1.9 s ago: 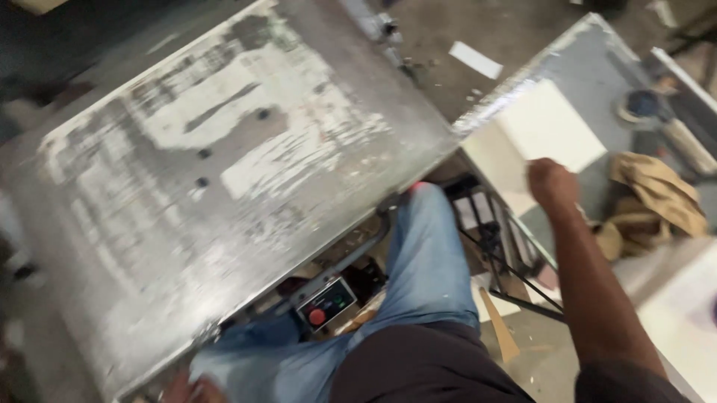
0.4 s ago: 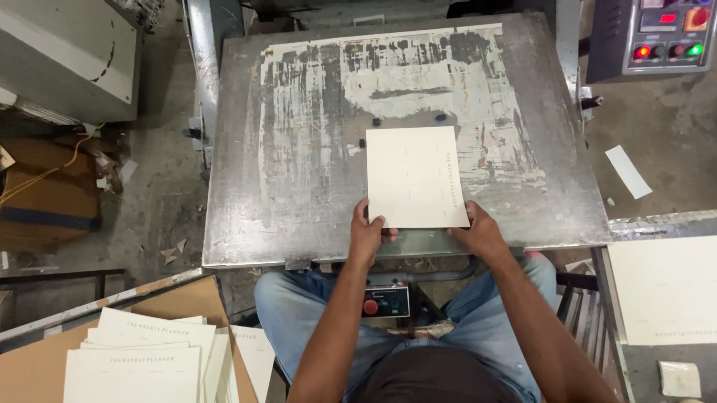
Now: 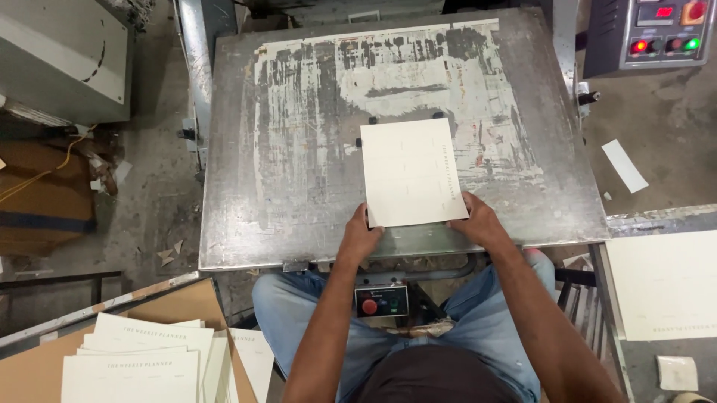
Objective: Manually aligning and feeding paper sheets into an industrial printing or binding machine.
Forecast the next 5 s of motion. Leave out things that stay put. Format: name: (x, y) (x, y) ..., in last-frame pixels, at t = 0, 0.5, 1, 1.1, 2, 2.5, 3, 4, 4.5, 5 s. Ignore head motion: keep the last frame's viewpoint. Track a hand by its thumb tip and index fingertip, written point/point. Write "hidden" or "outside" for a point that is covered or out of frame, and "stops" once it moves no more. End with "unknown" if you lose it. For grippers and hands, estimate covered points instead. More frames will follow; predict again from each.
cream planner sheets: (412, 174) (413, 173) (407, 165) (404, 165) (412, 166) (422, 130) hidden hidden (416, 139) (412, 159)
cream planner sheets: (667, 287) (667, 287) (667, 287) (667, 287) (667, 287) (667, 287) (667, 287) (674, 290) (656, 265) (650, 272)
left hand: (382, 228)/(370, 203) (382, 228)/(366, 202) (373, 235)/(360, 219) (377, 261)/(376, 254) (389, 309)/(385, 304) (383, 312)/(387, 297) (425, 337)/(411, 308) (393, 314)/(400, 298) (396, 222)/(387, 206) (382, 198)/(363, 199)
right hand: (449, 222)/(453, 198) (448, 225)/(451, 196) (444, 218)/(458, 185) (443, 219)/(455, 187) (439, 208)/(464, 190) (468, 169)/(483, 160) (590, 291)/(643, 277) (618, 304)/(636, 294) (629, 296)/(643, 286) (613, 285)/(638, 273)

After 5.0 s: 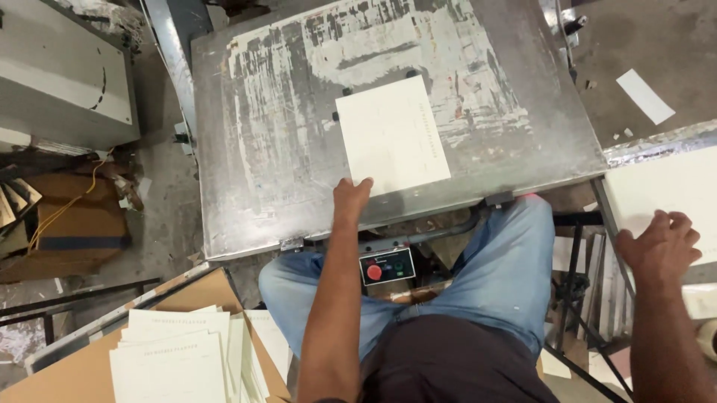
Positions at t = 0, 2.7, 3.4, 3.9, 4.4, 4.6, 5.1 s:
cream planner sheets: (392, 135) (157, 352) stops
cream planner sheets: (667, 213) (672, 210) (402, 181) (420, 179) (409, 165) stops
left hand: (370, 180)/(354, 184) (202, 318)/(181, 315) (376, 222)/(392, 222) (401, 236)/(408, 236) (353, 155)/(338, 132) (348, 160)/(345, 154) (353, 182)/(353, 172)
right hand: (627, 233)/(654, 216) outside/(710, 228) (430, 230)/(424, 214) (456, 208)/(458, 198) (469, 176)/(464, 165) (472, 166)/(467, 155) (465, 164)/(466, 145)

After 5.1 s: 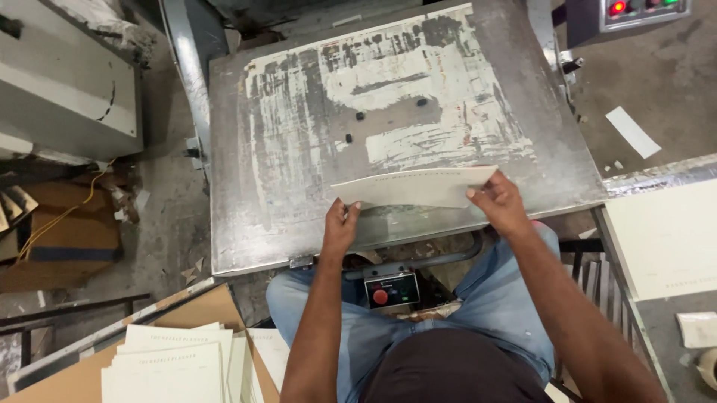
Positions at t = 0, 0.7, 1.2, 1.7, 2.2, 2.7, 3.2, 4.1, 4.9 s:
cream planner sheets: (414, 188) (422, 170) (426, 167) (407, 160) (403, 162) (403, 160) (401, 158) (397, 162) (407, 72)
left hand: (359, 203)/(359, 193) (347, 184)/(345, 174) (396, 219)/(391, 212) (370, 206)/(366, 196) (375, 222)/(368, 201) (379, 249)/(374, 237) (413, 305)/(408, 291) (403, 311)/(403, 305) (398, 302)/(400, 289)
right hand: (471, 191)/(471, 173) (495, 172)/(493, 165) (478, 195)/(475, 194) (448, 203)/(453, 182) (448, 205)/(451, 183) (447, 205)/(452, 177) (446, 203)/(448, 179) (442, 207)/(450, 178) (470, 153)/(482, 135)

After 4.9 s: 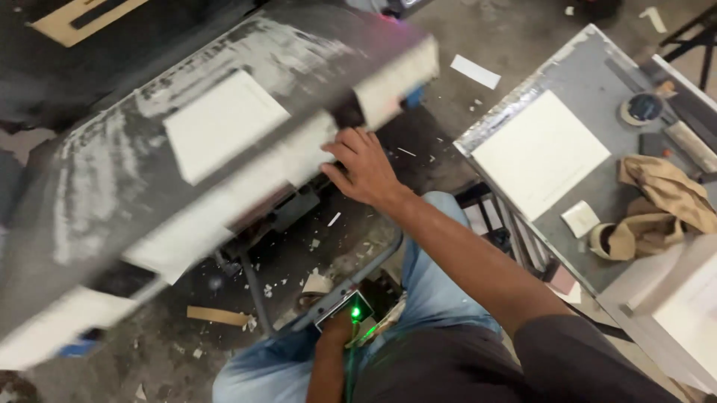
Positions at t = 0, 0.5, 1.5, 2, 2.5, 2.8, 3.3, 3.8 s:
cream planner sheets: (224, 125) (224, 125) (224, 125) (224, 125) (259, 192) (257, 197) (257, 192) (226, 248)
left hand: (358, 321)/(355, 306) (361, 321)/(357, 303) (362, 321)/(351, 306) (288, 261)/(279, 251) (273, 251)/(255, 246) (273, 255)/(253, 248) (276, 252)/(259, 244) (260, 278)/(259, 271)
right hand: (326, 169)/(328, 148) (496, 196)/(519, 167) (511, 181)/(514, 167) (499, 178)/(507, 160) (385, 187)/(383, 172) (332, 188)/(340, 190) (330, 184)/(333, 186) (324, 215)/(315, 209)

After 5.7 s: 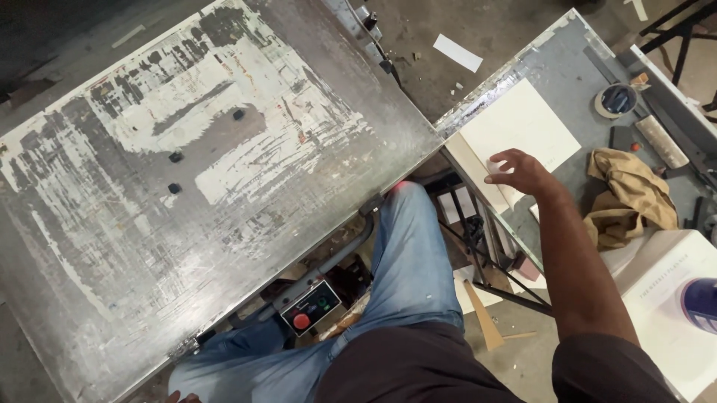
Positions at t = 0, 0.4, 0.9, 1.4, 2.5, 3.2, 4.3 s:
cream planner sheets: (493, 162) (498, 164) (394, 81) (285, 231) (269, 212) (265, 211) (280, 180)
left hand: (194, 384)/(176, 381) (208, 369)/(197, 367) (277, 291)/(279, 279) (299, 272)/(312, 264) (228, 247)/(219, 237) (238, 250)/(235, 241) (286, 246)/(273, 239)
right hand: (487, 182)/(494, 160) (494, 177)/(501, 165) (438, 132)/(435, 132) (348, 256)/(340, 235) (328, 184)/(318, 173) (321, 179)/(308, 151) (348, 173)/(344, 170)

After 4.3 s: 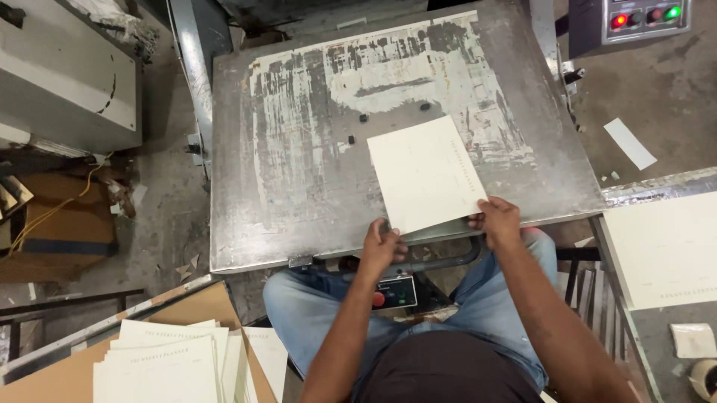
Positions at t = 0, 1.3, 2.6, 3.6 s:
cream planner sheets: (426, 175) (407, 170) (402, 157) (399, 136)
left hand: (397, 230)/(386, 219) (372, 225)/(365, 208) (389, 304)/(388, 297) (385, 306)/(391, 288)
right hand: (479, 201)/(476, 197) (448, 215)/(450, 188) (439, 201)/(453, 179) (432, 171)/(455, 169)

